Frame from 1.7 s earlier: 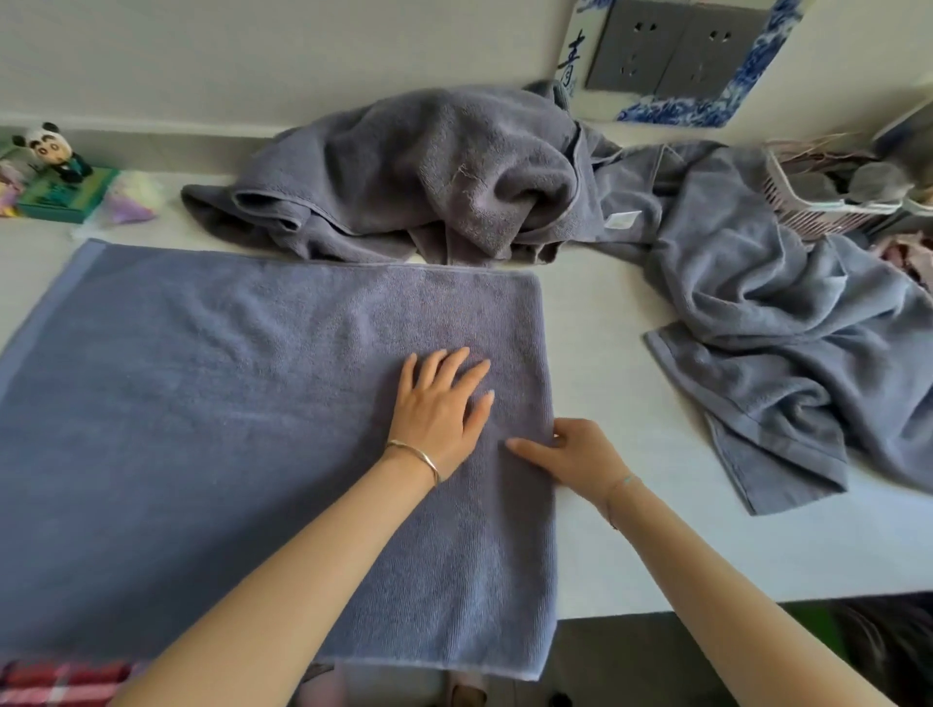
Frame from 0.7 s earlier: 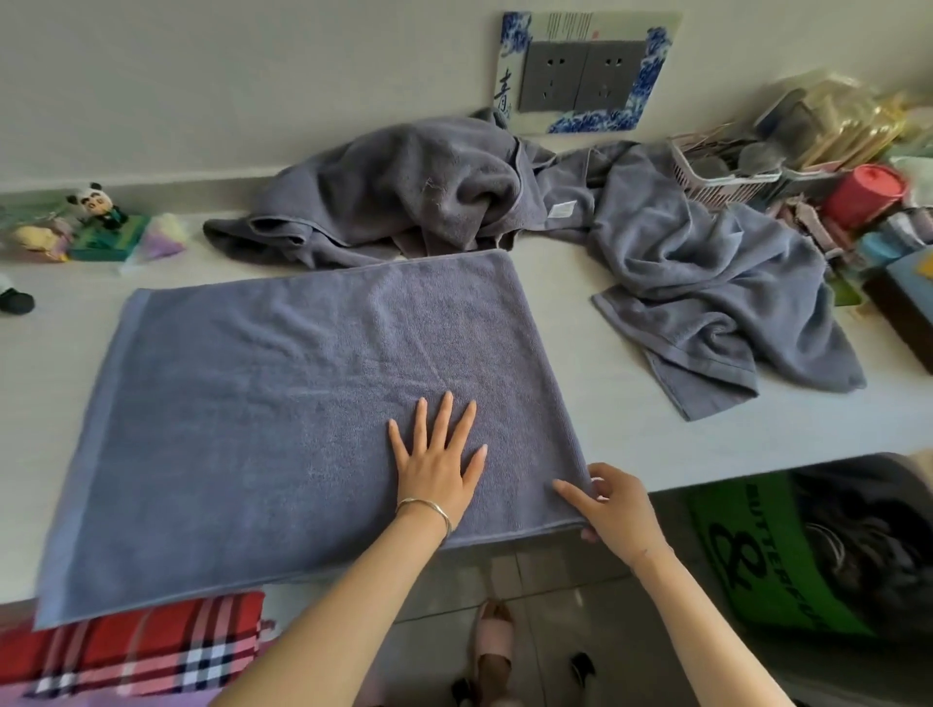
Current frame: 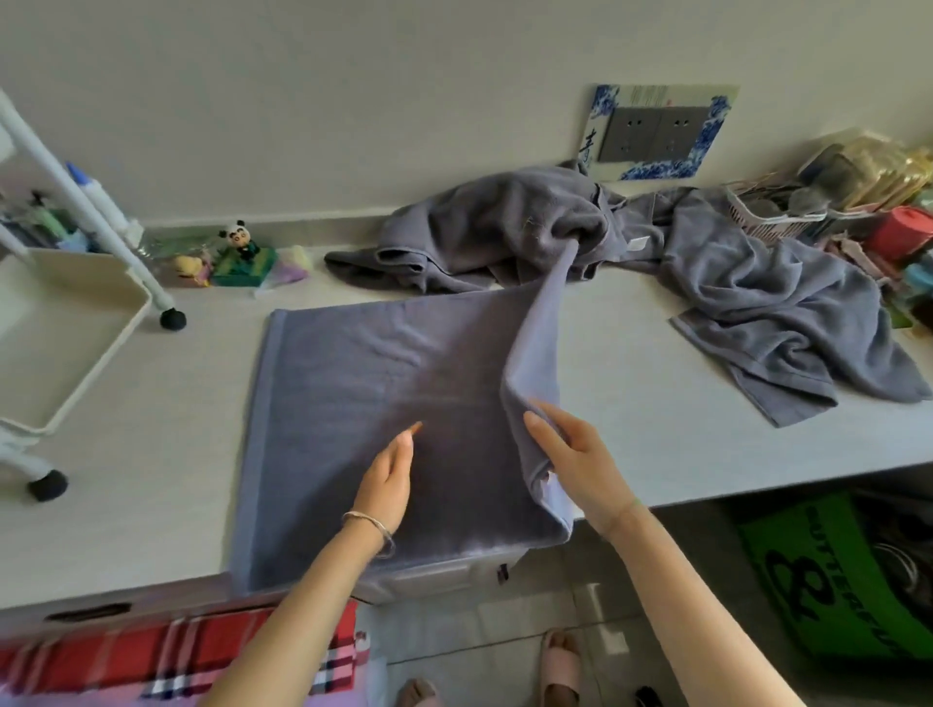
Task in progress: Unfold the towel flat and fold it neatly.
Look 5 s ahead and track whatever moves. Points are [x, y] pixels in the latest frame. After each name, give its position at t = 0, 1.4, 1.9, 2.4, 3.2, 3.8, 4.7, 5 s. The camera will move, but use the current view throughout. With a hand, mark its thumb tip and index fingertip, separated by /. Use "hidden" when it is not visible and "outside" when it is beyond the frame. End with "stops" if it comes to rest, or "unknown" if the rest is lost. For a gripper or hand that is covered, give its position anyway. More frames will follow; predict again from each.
gray-purple towel: [408, 423] [427, 423] [445, 442] [427, 415] [442, 402] stops
left hand: [406, 432]/[419, 420] [410, 419]/[402, 375] [394, 415]/[378, 385] [319, 347]/[344, 350] [318, 366]/[309, 353] [315, 427]/[313, 437] [314, 350]/[307, 352] [421, 431]/[423, 409]
right hand: [526, 417]/[510, 398] [422, 466]/[428, 455] [510, 416]/[520, 388] [557, 337]/[545, 339] [561, 357]/[565, 366] [566, 399]/[570, 418] [573, 332]/[578, 337] [462, 402]/[458, 381]

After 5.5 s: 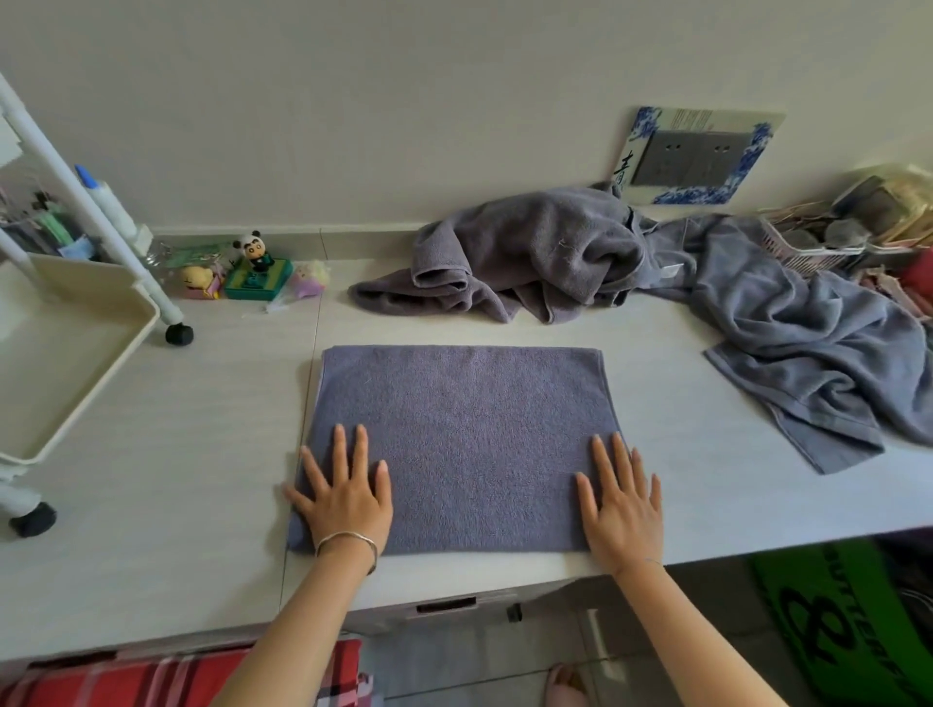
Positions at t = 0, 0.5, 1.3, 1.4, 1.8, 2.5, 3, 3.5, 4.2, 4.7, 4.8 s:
gray-purple towel: [464, 448] [467, 445] [444, 440] [429, 443] [401, 428] [390, 448] [398, 449] [393, 442] [390, 458] [461, 475] [463, 473]
left hand: [382, 462]/[359, 428] [497, 479]/[479, 458] [386, 428]/[399, 405] [339, 437]/[347, 426] [276, 443]/[328, 442] [347, 388]/[344, 377] [386, 395]/[388, 376] [379, 388]/[376, 357] [382, 404]/[349, 381] [375, 459]/[320, 441] [369, 455]/[319, 462]
right hand: [580, 477]/[596, 436] [600, 440]/[617, 447] [529, 368]/[511, 334] [474, 370]/[465, 333] [317, 440]/[334, 389] [409, 407]/[427, 365] [416, 378]/[429, 350] [413, 432]/[433, 394] [448, 489]/[491, 464] [520, 441]/[559, 433] [517, 457]/[552, 456]

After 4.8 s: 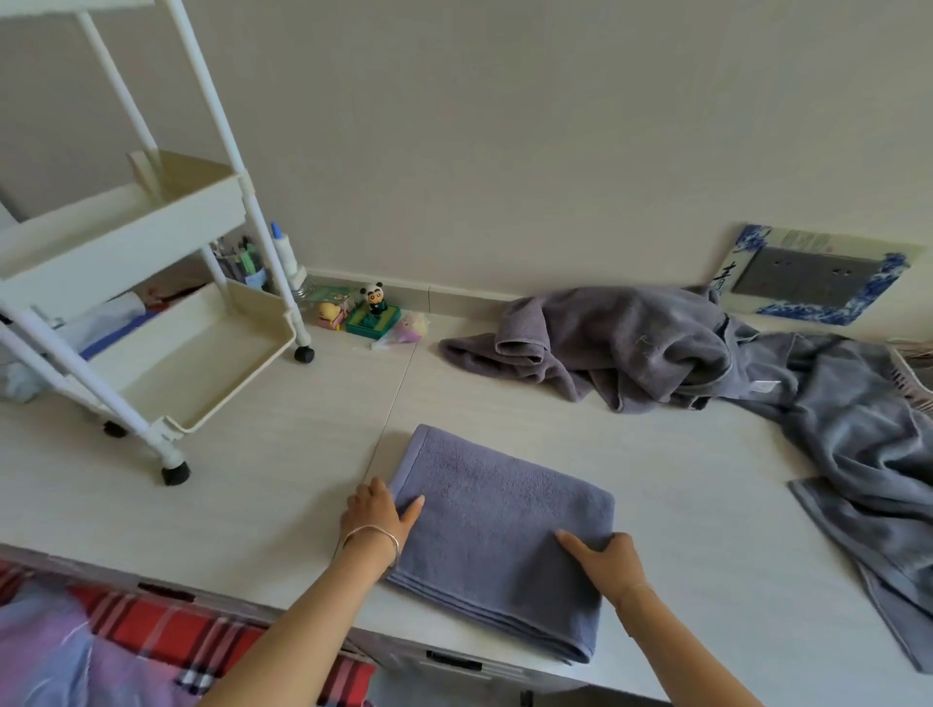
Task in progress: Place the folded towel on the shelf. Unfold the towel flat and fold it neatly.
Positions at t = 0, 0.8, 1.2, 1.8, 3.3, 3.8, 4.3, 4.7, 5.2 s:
gray-purple towel: [499, 535] [368, 267] outside outside outside stops
gray-purple towel: [612, 344] [612, 344] [612, 344] [612, 344] [612, 344] [612, 344] [612, 344] [709, 334] [802, 344]
left hand: [420, 494]/[380, 487] [243, 222]/[251, 250] outside outside [466, 190]/[460, 198] [654, 334]/[633, 315] [686, 318]/[665, 296] [746, 231]/[754, 247] [867, 172]/[827, 212]
right hand: [553, 534]/[591, 544] [477, 238]/[470, 221] outside outside [575, 190]/[570, 178] [719, 346]/[719, 330] [724, 324]/[718, 343] [770, 273]/[755, 277] [891, 260]/[879, 260]

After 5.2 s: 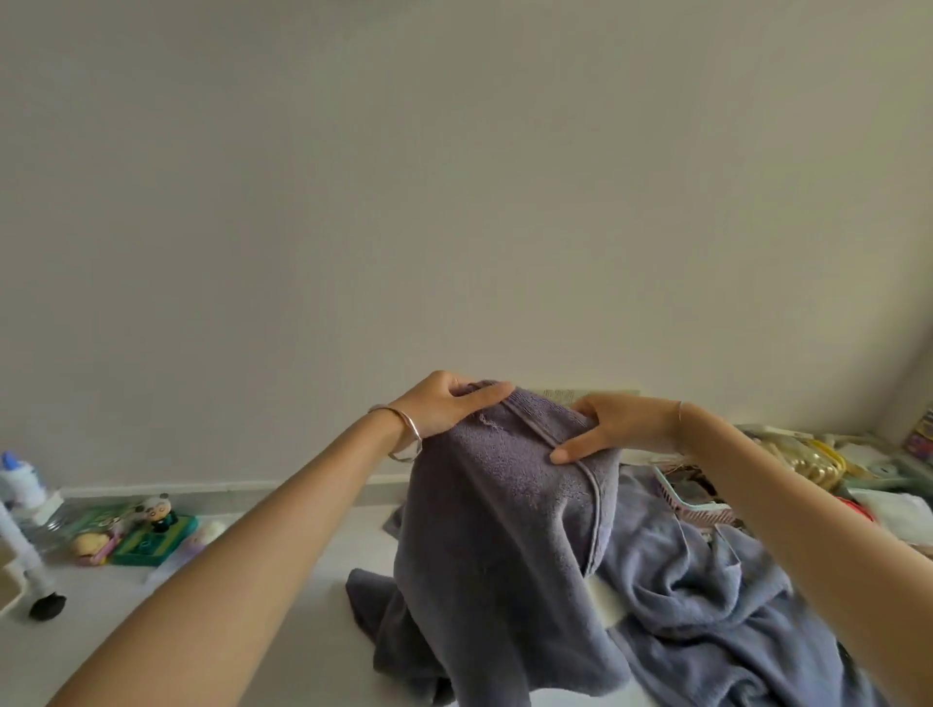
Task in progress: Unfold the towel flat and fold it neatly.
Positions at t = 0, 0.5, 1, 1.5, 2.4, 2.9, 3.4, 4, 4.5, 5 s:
gray-purple towel: [496, 547] [457, 492] [387, 649] outside [430, 655] [521, 613] [642, 676] [647, 681] [625, 699] [576, 697]
left hand: [512, 388]/[507, 412] [436, 277]/[440, 320] [378, 500]/[362, 510] [458, 571]/[453, 571] [502, 460]/[493, 475] [495, 414]/[481, 439] [625, 498]/[624, 512] [671, 547]/[669, 535] [703, 591]/[694, 558] [515, 601]/[496, 569]
right hand: [544, 457]/[548, 451] [558, 316]/[502, 318] [483, 526]/[479, 517] [504, 637]/[502, 622] [517, 587]/[508, 588] [750, 544]/[669, 515] [786, 510]/[769, 516] [744, 559]/[746, 556] [802, 580]/[805, 588] [600, 596]/[599, 576]

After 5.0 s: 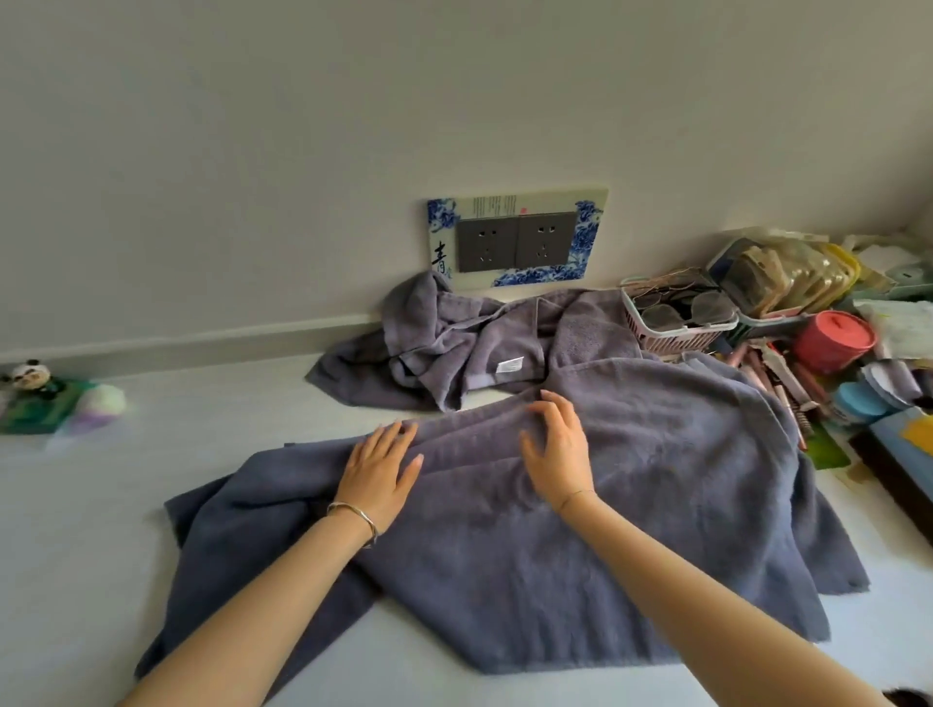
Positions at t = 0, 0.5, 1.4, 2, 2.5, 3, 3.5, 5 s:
gray-purple towel: [503, 525] [500, 525] [386, 560] [383, 565] [422, 559] [296, 581] [227, 586] [281, 556]
left hand: [424, 452]/[412, 419] [192, 501]/[182, 479] [116, 473]/[134, 466] [63, 497]/[78, 496] [249, 516]/[230, 473] [33, 489]/[52, 493] outside [235, 517]/[231, 484]
right hand: [524, 439]/[526, 418] [293, 534]/[316, 511] [256, 458]/[260, 473] [293, 452]/[321, 469] [297, 491]/[333, 460] [210, 454]/[202, 468] [173, 470]/[181, 456] [362, 544]/[374, 543]

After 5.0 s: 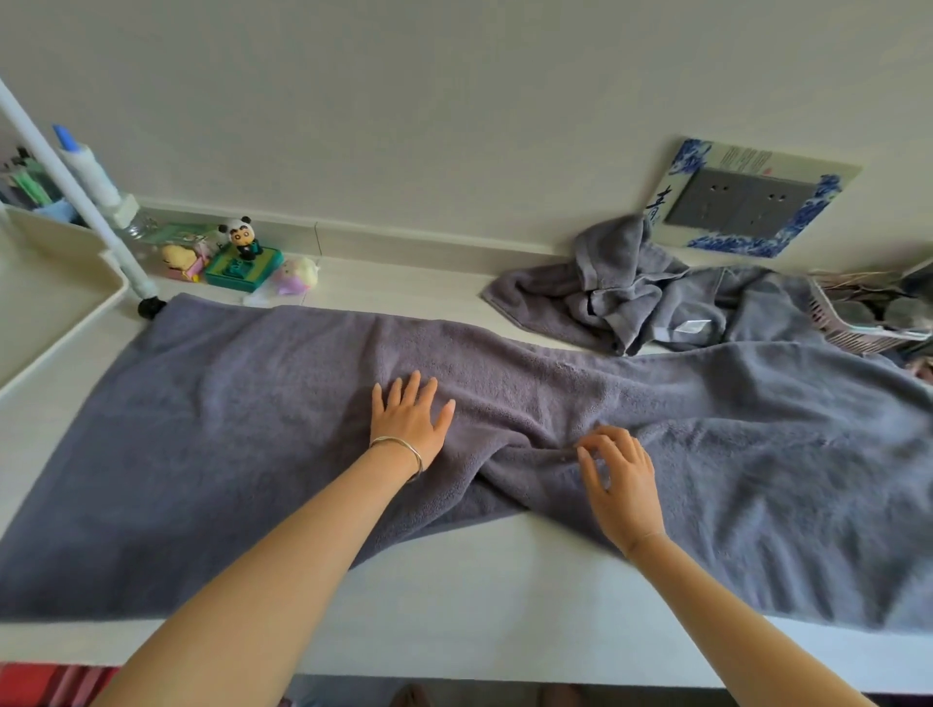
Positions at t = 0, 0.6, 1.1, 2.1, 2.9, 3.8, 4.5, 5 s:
gray-purple towel: [496, 445] [485, 463] [508, 472] [630, 475] [861, 499] [789, 484] [763, 473] [762, 487]
left hand: [449, 401]/[433, 373] [452, 471]/[451, 436] [502, 486]/[484, 432] [832, 496]/[811, 445] outside [823, 350]/[802, 349] [864, 418]/[824, 382] [929, 492]/[862, 434]
right hand: [579, 451]/[577, 455] [500, 553]/[511, 580] [563, 515]/[556, 500] outside outside outside outside outside

